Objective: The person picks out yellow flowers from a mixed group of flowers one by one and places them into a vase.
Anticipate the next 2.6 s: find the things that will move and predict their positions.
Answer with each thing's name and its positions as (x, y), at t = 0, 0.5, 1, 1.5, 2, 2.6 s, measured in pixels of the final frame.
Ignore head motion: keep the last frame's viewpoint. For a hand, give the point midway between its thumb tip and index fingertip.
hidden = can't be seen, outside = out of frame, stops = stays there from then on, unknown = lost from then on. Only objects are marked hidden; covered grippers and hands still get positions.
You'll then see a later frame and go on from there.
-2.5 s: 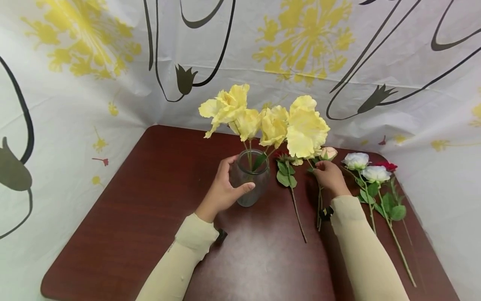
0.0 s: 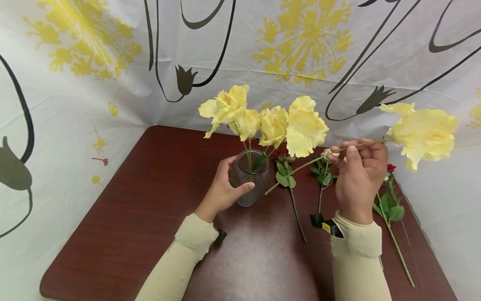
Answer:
yellow artificial flower: (398, 137) (407, 138) (380, 140) (330, 140) (300, 133) (305, 146)
right hand: (359, 143) (363, 134) (332, 138) (293, 146) (275, 147) (275, 169)

